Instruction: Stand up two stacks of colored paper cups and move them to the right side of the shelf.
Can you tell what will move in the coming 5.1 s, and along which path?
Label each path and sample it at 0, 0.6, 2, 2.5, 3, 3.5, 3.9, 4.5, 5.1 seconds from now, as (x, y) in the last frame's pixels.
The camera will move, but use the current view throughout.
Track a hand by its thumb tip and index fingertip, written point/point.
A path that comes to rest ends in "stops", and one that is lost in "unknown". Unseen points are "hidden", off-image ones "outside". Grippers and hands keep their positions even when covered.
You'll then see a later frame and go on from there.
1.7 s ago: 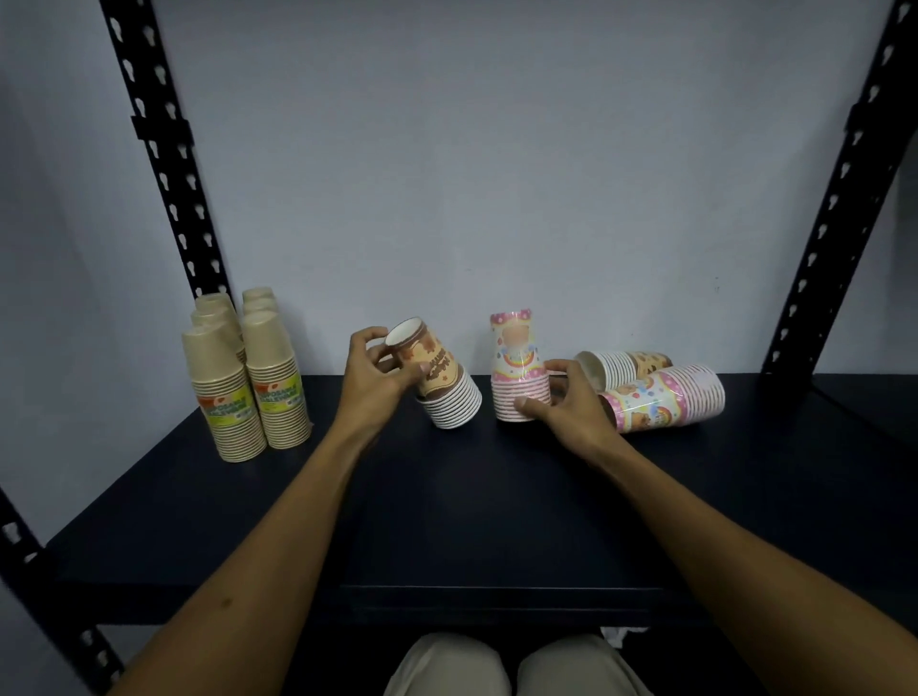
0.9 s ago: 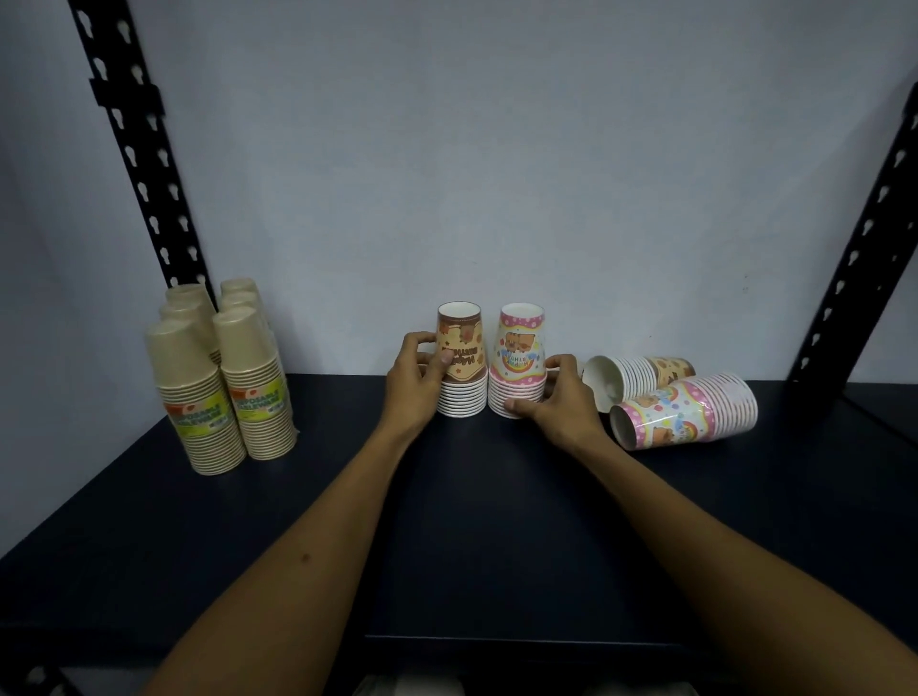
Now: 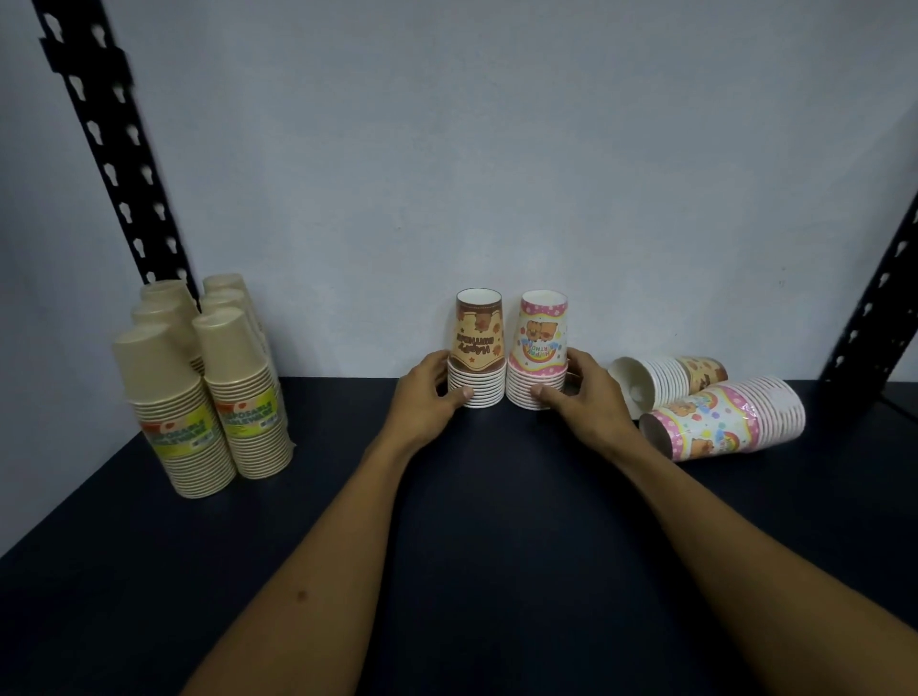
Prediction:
brown birthday cup stack: (478, 347) (478, 348) (485, 395) (619, 461) (902, 474) (887, 408) (876, 390) stops
pink bear cup stack: (538, 349) (539, 349) (561, 400) (721, 476) outside outside outside outside outside
left hand: (471, 391)/(451, 350) (476, 390)/(455, 354) (485, 448)/(463, 394) (608, 531)/(574, 454) (879, 546)/(842, 472) (862, 461)/(829, 409) (852, 435)/(827, 392) (848, 434)/(817, 398) (850, 435)/(820, 399)
right hand: (532, 388)/(550, 349) (533, 389)/(550, 351) (550, 454)/(574, 397) (706, 551)/(738, 463) outside outside outside outside outside

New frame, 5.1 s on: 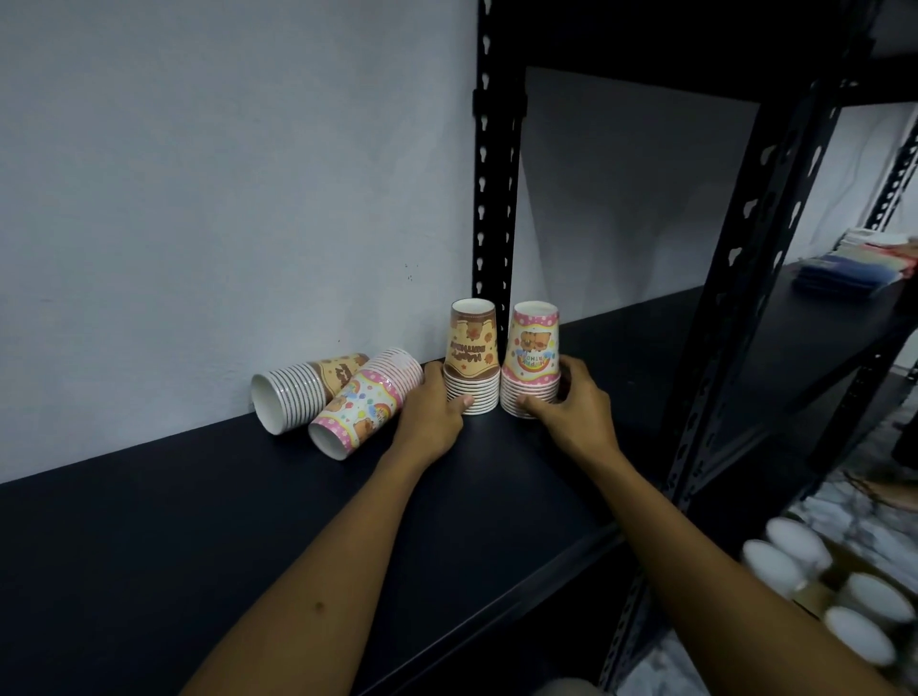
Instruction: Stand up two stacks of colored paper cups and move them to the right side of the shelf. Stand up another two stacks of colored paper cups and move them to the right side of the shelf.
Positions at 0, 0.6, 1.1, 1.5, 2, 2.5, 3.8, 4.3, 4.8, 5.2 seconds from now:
brown birthday cup stack: (306, 392) (306, 392) (306, 392) (306, 392) (306, 392) (306, 392) (304, 397) (324, 380) (285, 377) (287, 383)
pink bear cup stack: (364, 403) (364, 403) (364, 403) (364, 403) (364, 403) (359, 412) (372, 378) (372, 378) (370, 378) (355, 380)
left hand: (468, 393)/(449, 369) (469, 400)/(448, 364) (447, 427)/(436, 389) (422, 472)/(426, 455) (284, 492)/(287, 488) (302, 460)/(254, 474) (287, 415)/(227, 378) (304, 402)/(290, 377) (292, 422)/(269, 394) (293, 434)/(259, 391)
right hand: (521, 399)/(551, 355) (519, 403)/(550, 361) (543, 420)/(566, 391) (535, 447)/(542, 448) (474, 470)/(475, 464) (408, 436)/(402, 368) (359, 409)/(394, 367) (362, 409)/(393, 364) (362, 411)/(393, 363) (353, 413)/(385, 367)

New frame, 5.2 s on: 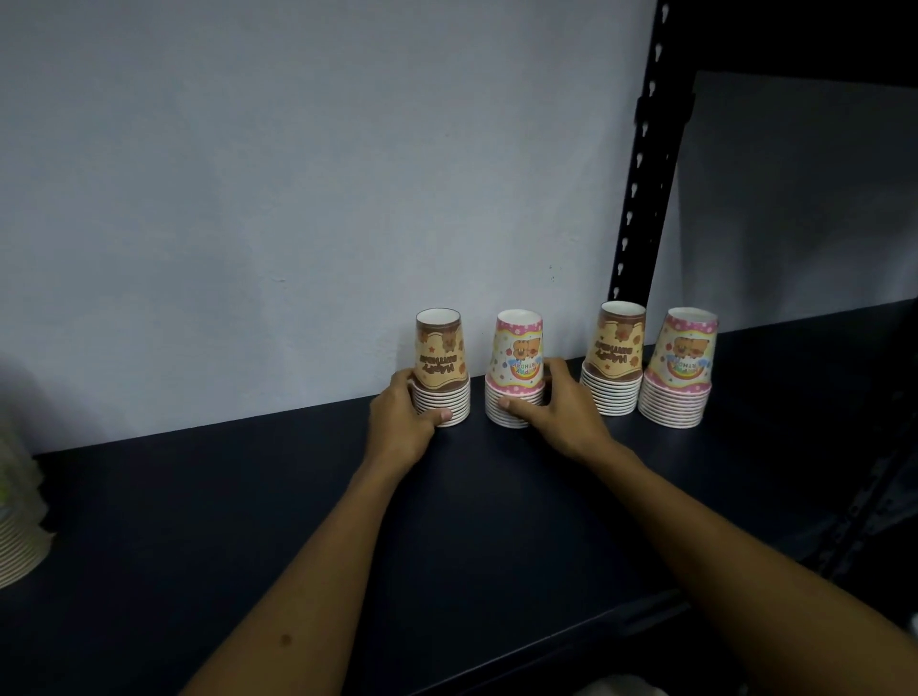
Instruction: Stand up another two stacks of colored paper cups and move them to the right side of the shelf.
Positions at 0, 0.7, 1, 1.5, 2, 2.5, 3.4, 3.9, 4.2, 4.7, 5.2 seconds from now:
brown birthday cup stack: (440, 366) (440, 366) (440, 367) (441, 366) (459, 377) (525, 389) (610, 388) stops
pink bear cup stack: (515, 367) (500, 362) (500, 363) (499, 363) (522, 374) (598, 398) (688, 398) stops
left hand: (447, 412)/(419, 371) (452, 412)/(424, 375) (453, 410)/(429, 375) (450, 409)/(433, 376) (468, 420)/(446, 381) (533, 439)/(509, 390) (611, 440)/(576, 387) (611, 442)/(580, 388) (609, 443)/(584, 394) (609, 444)/(587, 395) (588, 450)/(557, 422)
right hand: (502, 399)/(530, 361) (497, 405)/(514, 362) (495, 404)/(517, 360) (495, 404)/(515, 363) (514, 420)/(539, 375) (592, 447)/(618, 397) (678, 447)/(710, 402) (678, 453)/(713, 402) (679, 455)/(712, 407) (674, 454)/(707, 408) (678, 469)/(722, 434)

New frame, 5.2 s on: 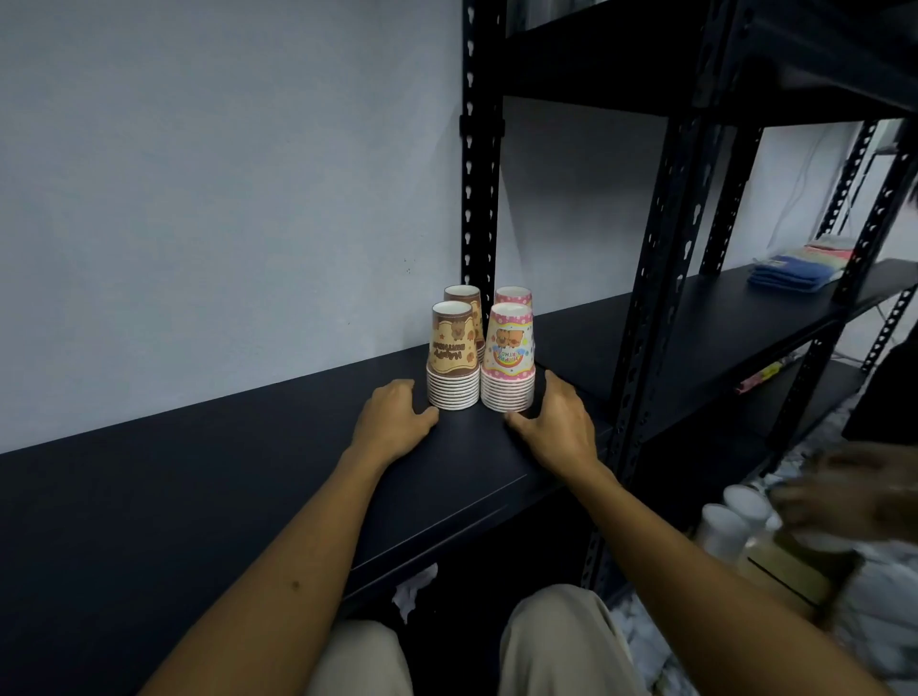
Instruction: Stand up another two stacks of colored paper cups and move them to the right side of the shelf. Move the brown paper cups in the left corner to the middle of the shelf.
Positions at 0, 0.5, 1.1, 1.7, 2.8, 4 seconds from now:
tan paper cup stack: hidden hidden outside outside outside (143, 369)
tan paper cup stack: hidden hidden outside outside outside (197, 357)
left hand: (437, 409)/(414, 391) (415, 439)/(395, 418) (206, 522)/(172, 499) outside outside (159, 409)/(132, 388)
right hand: (505, 413)/(536, 382) (488, 444)/(502, 458) (261, 495)/(282, 480) outside outside (201, 394)/(220, 368)

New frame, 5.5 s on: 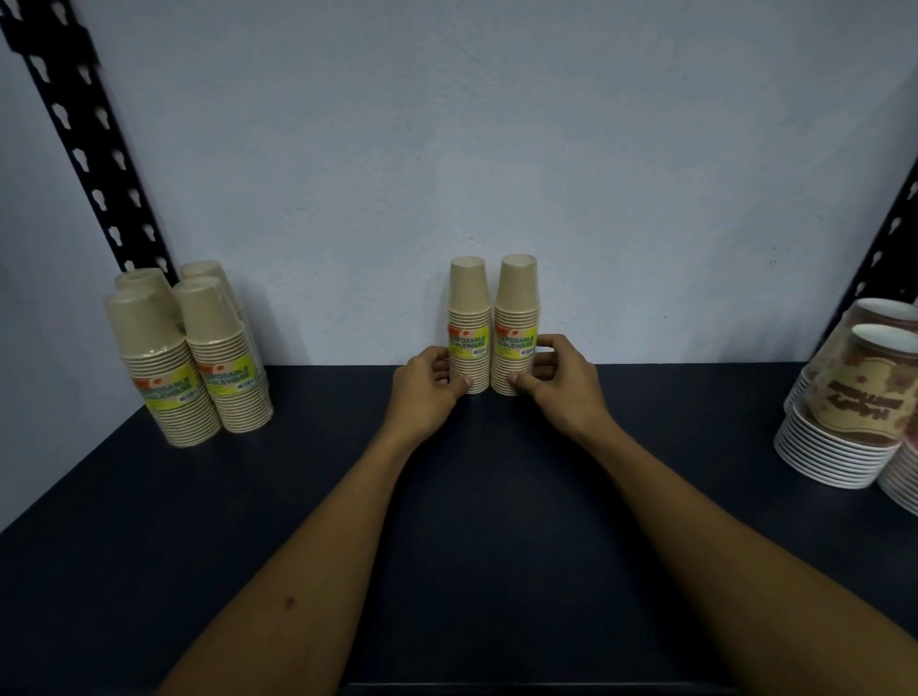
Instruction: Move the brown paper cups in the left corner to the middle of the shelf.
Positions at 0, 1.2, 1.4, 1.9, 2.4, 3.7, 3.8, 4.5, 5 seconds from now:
tan paper cup stack: (162, 369) (162, 369) (162, 369) (162, 369) (162, 369) (121, 385) (128, 389) (328, 374) (448, 362)
tan paper cup stack: (224, 356) (224, 356) (224, 356) (224, 356) (224, 356) (184, 373) (193, 376) (381, 368) (502, 362)
left hand: (471, 377)/(456, 350) (457, 392)/(439, 361) (440, 410)/(431, 394) (367, 446)/(352, 429) (192, 478)/(168, 471) (185, 431)/(161, 387) (193, 433)/(168, 389) (353, 427)/(333, 381) (455, 417)/(439, 372)
right hand: (509, 373)/(527, 337) (511, 394)/(539, 351) (522, 410)/(545, 412) (425, 450)/(448, 444) (290, 455)/(316, 443) (233, 416)/(248, 371) (241, 419)/(255, 373) (395, 415)/(406, 373) (500, 408)/(511, 368)

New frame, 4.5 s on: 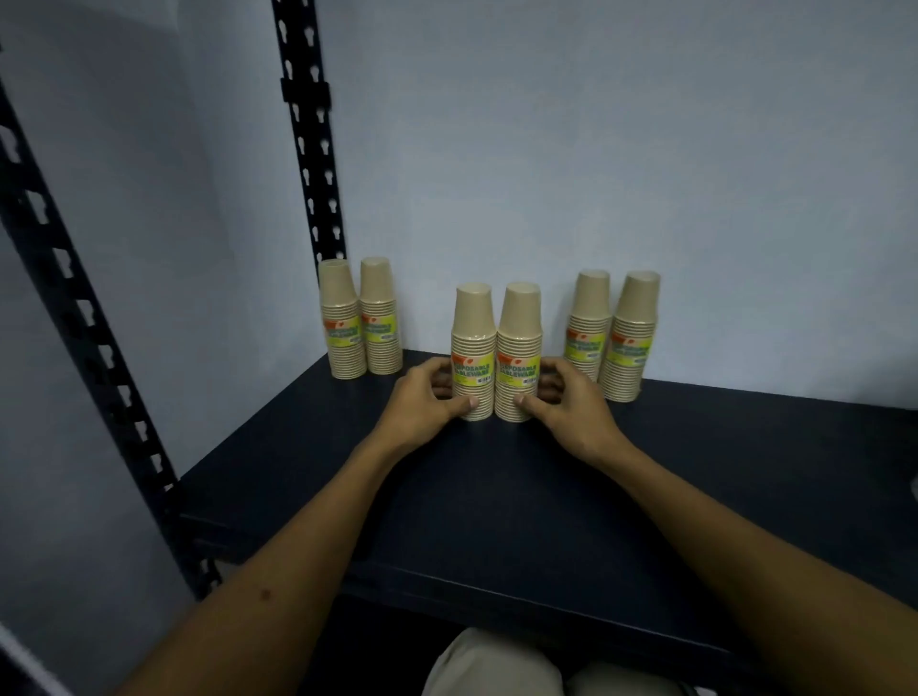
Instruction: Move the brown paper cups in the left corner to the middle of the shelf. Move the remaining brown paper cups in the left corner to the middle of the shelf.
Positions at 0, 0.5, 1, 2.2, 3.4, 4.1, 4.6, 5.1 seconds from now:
tan paper cup stack: (473, 352) (566, 356) (585, 353) stops
tan paper cup stack: (518, 352) (617, 360) (635, 358) stops
left hand: (478, 403)/(464, 363) (567, 408)/(554, 369) (586, 405)/(571, 372) (582, 407)/(573, 372) (584, 408)/(569, 371) (548, 418)/(539, 409) (470, 430)/(447, 411) (360, 406)/(333, 409)
right hand: (515, 398)/(526, 365) (611, 406)/(624, 372) (629, 401)/(644, 372) (628, 417)/(637, 385) (626, 415)/(635, 382) (645, 441)/(652, 443) (525, 440)/(539, 438) (422, 404)/(435, 408)

